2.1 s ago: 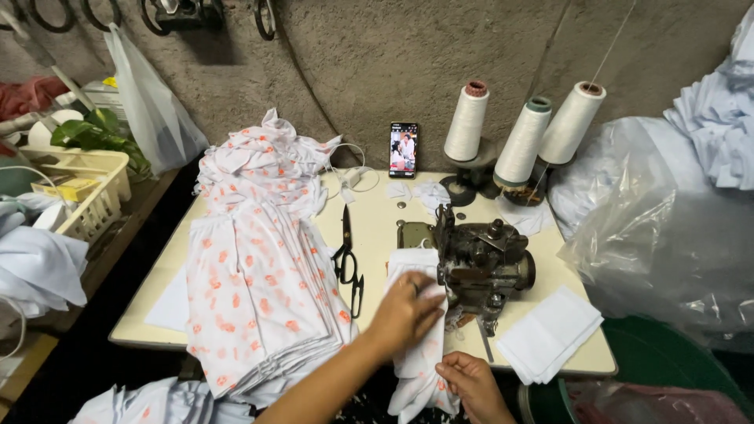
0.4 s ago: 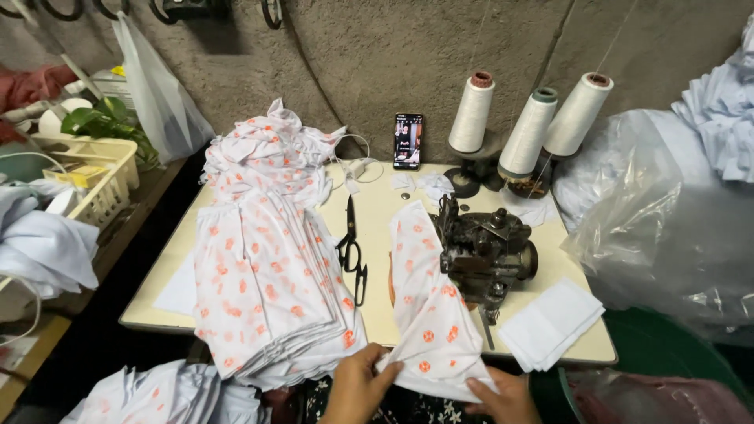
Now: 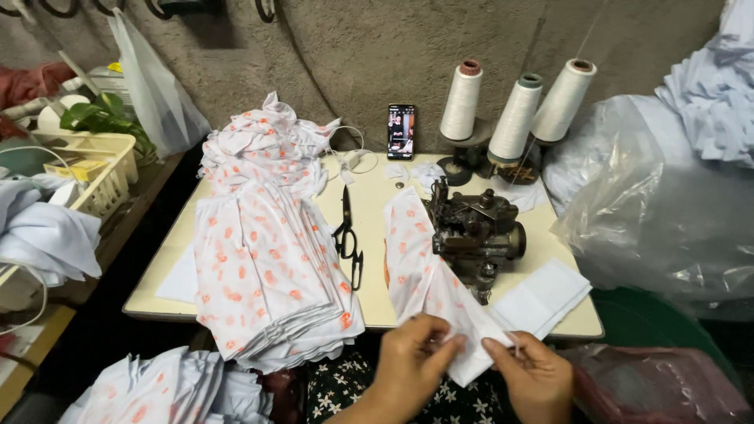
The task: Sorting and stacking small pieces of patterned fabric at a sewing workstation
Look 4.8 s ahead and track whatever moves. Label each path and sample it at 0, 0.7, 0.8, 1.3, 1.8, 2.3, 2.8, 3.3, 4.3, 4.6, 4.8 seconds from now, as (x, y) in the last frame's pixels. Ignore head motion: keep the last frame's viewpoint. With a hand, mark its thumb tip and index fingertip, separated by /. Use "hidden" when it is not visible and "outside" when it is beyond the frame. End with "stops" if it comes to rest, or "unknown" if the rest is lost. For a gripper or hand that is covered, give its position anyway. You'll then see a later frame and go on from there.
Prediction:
white baby pants with orange print: (429, 289) (427, 285) (426, 283) (427, 291) (423, 287) (414, 282) (424, 303) (417, 269) (414, 246) (412, 235) (411, 230)
left hand: (458, 339)/(449, 336) (482, 359)/(486, 351) (484, 367)/(491, 357) (398, 273)/(385, 269) (399, 265)/(392, 258) (400, 269)/(383, 261) (440, 272)/(442, 256) (440, 277)/(446, 258) (421, 210)/(420, 195) (416, 190)/(411, 192) (410, 184)/(406, 188)
right hand: (487, 343)/(492, 341) (489, 357)/(484, 346) (487, 358)/(481, 352) (498, 363)/(510, 349) (457, 371)/(453, 364) (444, 372)/(442, 368) (454, 377)/(452, 375) (432, 348)/(430, 340) (437, 290)/(440, 283) (437, 279)/(437, 267) (437, 276)/(435, 260)

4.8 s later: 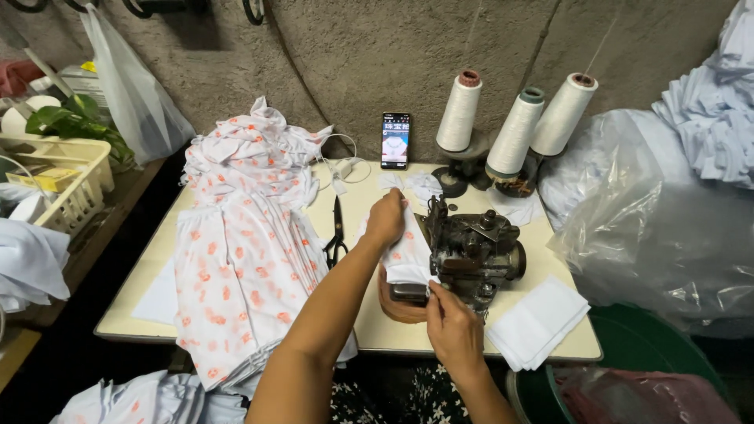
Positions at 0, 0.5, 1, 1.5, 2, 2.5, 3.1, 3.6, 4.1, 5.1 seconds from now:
white baby pants with orange print: (405, 250) (391, 241) (387, 331) (440, 336) (431, 360) (433, 359) (450, 352) (453, 342) (447, 355) (353, 381)
left hand: (404, 200)/(400, 204) (371, 190)/(369, 191) (380, 330)/(372, 306) (427, 352)/(405, 368) (431, 344)/(427, 336) (430, 329)/(433, 329) (451, 318)/(452, 330) (458, 307)/(462, 310) (449, 324)/(454, 327) (347, 350)/(354, 339)
right hand: (433, 301)/(431, 283) (428, 300)/(431, 280) (437, 300)/(428, 300) (466, 291)/(471, 291) (459, 322)/(462, 313) (437, 320)/(431, 315) (456, 296)/(458, 300) (463, 285)/(464, 284) (498, 295)/(472, 293) (359, 308)/(361, 303)

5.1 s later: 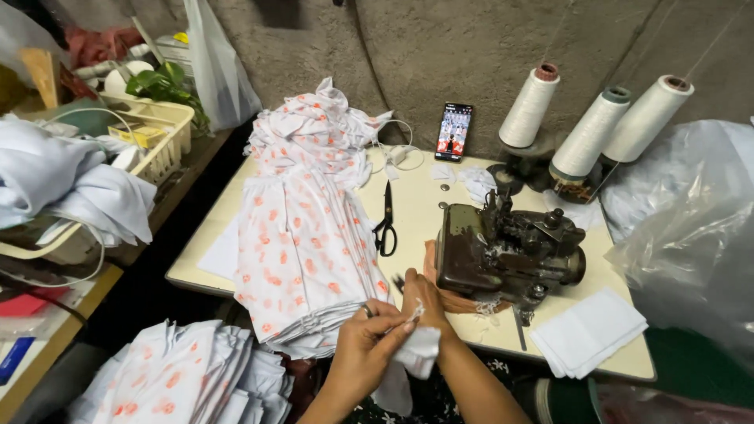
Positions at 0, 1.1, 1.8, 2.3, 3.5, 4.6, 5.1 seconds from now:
white baby pants with orange print: (412, 356) (419, 333) (403, 361) (419, 406) (464, 401) (474, 382) (485, 392)
small black thread snips: (401, 285) (432, 306) (412, 293) (400, 275) stops
clump of white fabric trimmings: (487, 307) (487, 307) (487, 307) (487, 307) (498, 324) hidden hidden
left hand: (409, 325)/(416, 316) (413, 293)/(411, 301) (389, 315)/(387, 323) (441, 358)/(440, 361) (456, 418)/(457, 380) (477, 366)/(474, 357) (498, 370)/(487, 345)
right hand: (407, 292)/(408, 287) (427, 312)/(431, 297) (418, 311)/(411, 288) (434, 372)/(424, 344) (479, 332)/(500, 306) (701, 417)/(710, 401) (492, 378)/(489, 373)

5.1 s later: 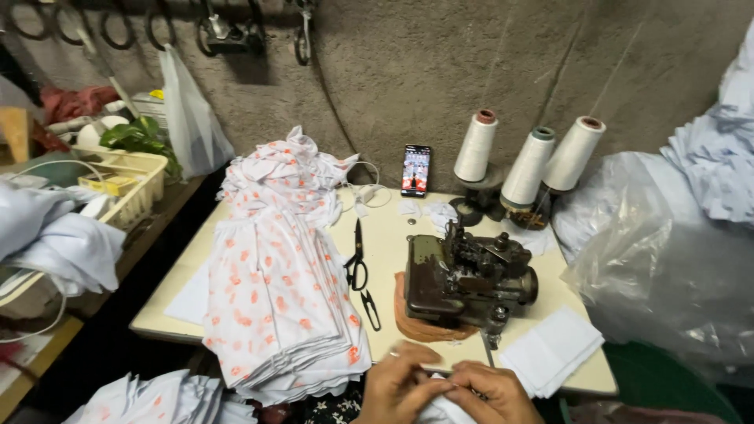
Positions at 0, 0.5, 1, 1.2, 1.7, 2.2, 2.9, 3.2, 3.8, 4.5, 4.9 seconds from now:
white baby pants with orange print: (441, 410) (421, 395) (386, 351) (337, 319) (359, 393) (357, 409) (274, 348) (233, 219) (254, 288) (249, 292) (249, 292)
small black thread snips: (370, 310) (370, 310) (370, 310) (370, 310) (370, 310) (370, 310) (370, 310) (370, 310) (370, 310) (370, 310) (355, 296)
left hand: (451, 385)/(439, 362) (417, 378)/(415, 388) (355, 290)/(371, 295) (284, 256)/(298, 274) (350, 352)/(336, 307) (286, 422)/(306, 402) (173, 249)/(173, 252) (139, 229)/(137, 221) (228, 372)/(220, 359) (284, 349)/(295, 357) (295, 366)/(295, 371)
right hand: (449, 396)/(446, 392) (437, 366)/(436, 368) (415, 412)/(406, 400) (416, 418)/(411, 413) (406, 413)/(397, 384) (434, 382)/(429, 364) (342, 219)/(348, 215) (314, 208)/(306, 204) (333, 331)/(325, 330) (363, 309)/(367, 297) (351, 298)/(351, 296)

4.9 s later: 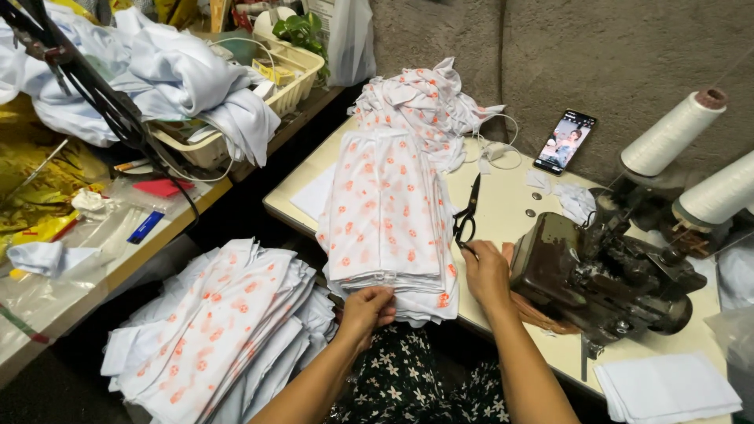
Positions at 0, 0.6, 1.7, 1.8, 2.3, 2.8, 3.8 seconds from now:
small black thread snips: (470, 250) (408, 277) (398, 276) (398, 275) (388, 279) (393, 276) (406, 279)
left hand: (392, 290)/(391, 294) (395, 281)/(399, 288) (373, 278)/(377, 286) (375, 270)/(378, 279) (378, 283)/(379, 287) (383, 282)/(385, 286) (370, 279)/(369, 286)
right hand: (465, 250)/(464, 249) (408, 284)/(411, 276) (398, 280)/(411, 280) (397, 280)/(407, 278) (392, 284)/(393, 276) (396, 284)/(399, 275) (404, 286)/(416, 283)

